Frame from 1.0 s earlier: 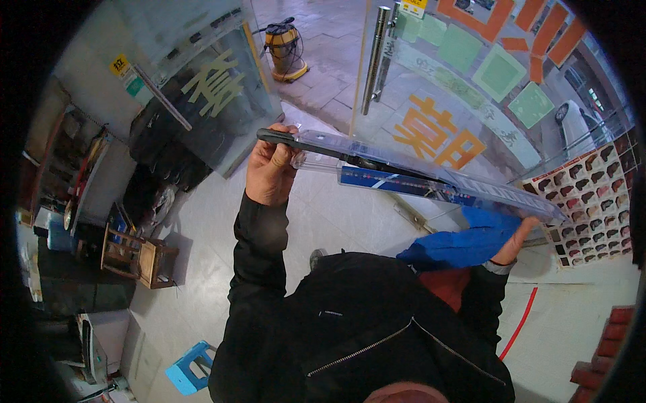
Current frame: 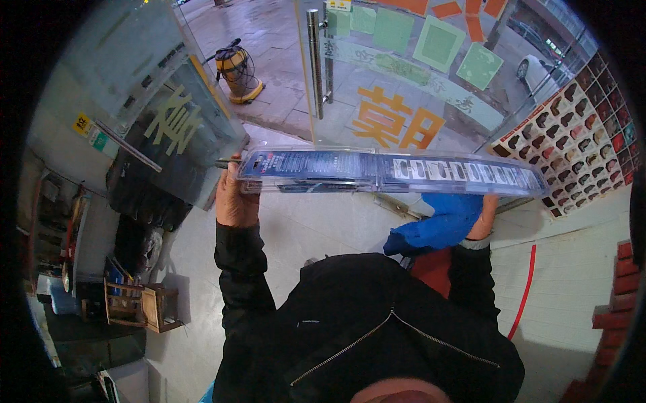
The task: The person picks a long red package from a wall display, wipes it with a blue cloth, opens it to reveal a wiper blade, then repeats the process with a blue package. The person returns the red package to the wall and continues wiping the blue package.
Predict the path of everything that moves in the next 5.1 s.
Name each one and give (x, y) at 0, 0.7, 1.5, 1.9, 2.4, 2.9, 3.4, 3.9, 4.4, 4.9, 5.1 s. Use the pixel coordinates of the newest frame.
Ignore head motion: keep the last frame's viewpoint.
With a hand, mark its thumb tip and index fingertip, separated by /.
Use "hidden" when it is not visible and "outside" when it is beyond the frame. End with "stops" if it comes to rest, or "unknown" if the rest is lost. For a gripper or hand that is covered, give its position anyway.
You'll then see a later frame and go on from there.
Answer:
black wiper blade: (325, 183) (245, 165) (240, 170) (244, 172) (187, 216) (277, 210) (221, 207) (196, 179) (175, 151) (178, 135) (161, 147)
long clear and blue wiper package: (392, 171) (390, 181) (391, 185) (408, 167) (410, 156) (331, 167) (234, 173) (204, 149) (197, 126) (189, 115) (165, 132)
blue cloth: (439, 226) (439, 231) (435, 229) (445, 218) (441, 214) (391, 207) (329, 197) (256, 179) (304, 125) (215, 41) (283, 131)
left hand: (225, 166)/(240, 154) (257, 174)/(253, 156) (247, 169)/(248, 168) (191, 164)/(200, 171) (145, 213)/(156, 207) (254, 190)/(251, 160) (218, 181)/(216, 182) (190, 154)/(195, 143) (148, 134)/(156, 135) (155, 117)/(160, 121) (144, 130)/(145, 139)
right hand: (489, 190)/(474, 167) (475, 205)/(470, 175) (469, 199)/(455, 170) (485, 188)/(473, 172) (485, 175)/(468, 167) (426, 155)/(403, 160) (327, 149)/(328, 152) (255, 161)/(246, 141) (301, 109)/(297, 99) (235, 96)/(231, 89) (275, 120)/(273, 115)

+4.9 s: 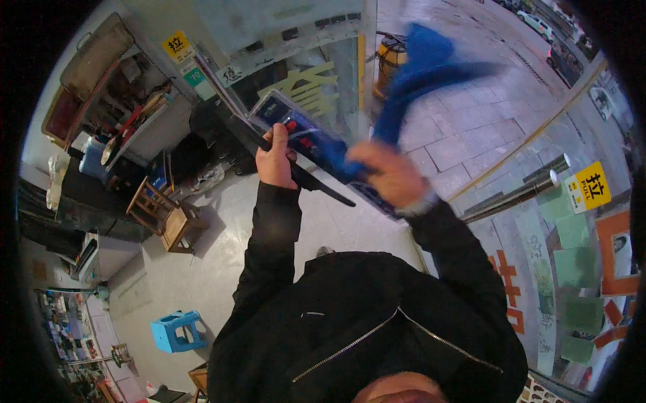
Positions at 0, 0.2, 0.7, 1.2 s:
black wiper blade: (297, 172) (267, 158) (279, 154) (284, 162)
long clear and blue wiper package: (325, 153) (282, 141) (308, 135) (302, 169)
blue cloth: (419, 76) (410, 226) (398, 121) (355, 159)
left hand: (276, 126)/(281, 129) (254, 121)/(252, 130) (250, 113)/(257, 121) (262, 127)/(276, 127)
right hand: (397, 183)/(398, 168) (411, 209)/(412, 197) (393, 170)/(394, 162) (351, 168)/(351, 148)

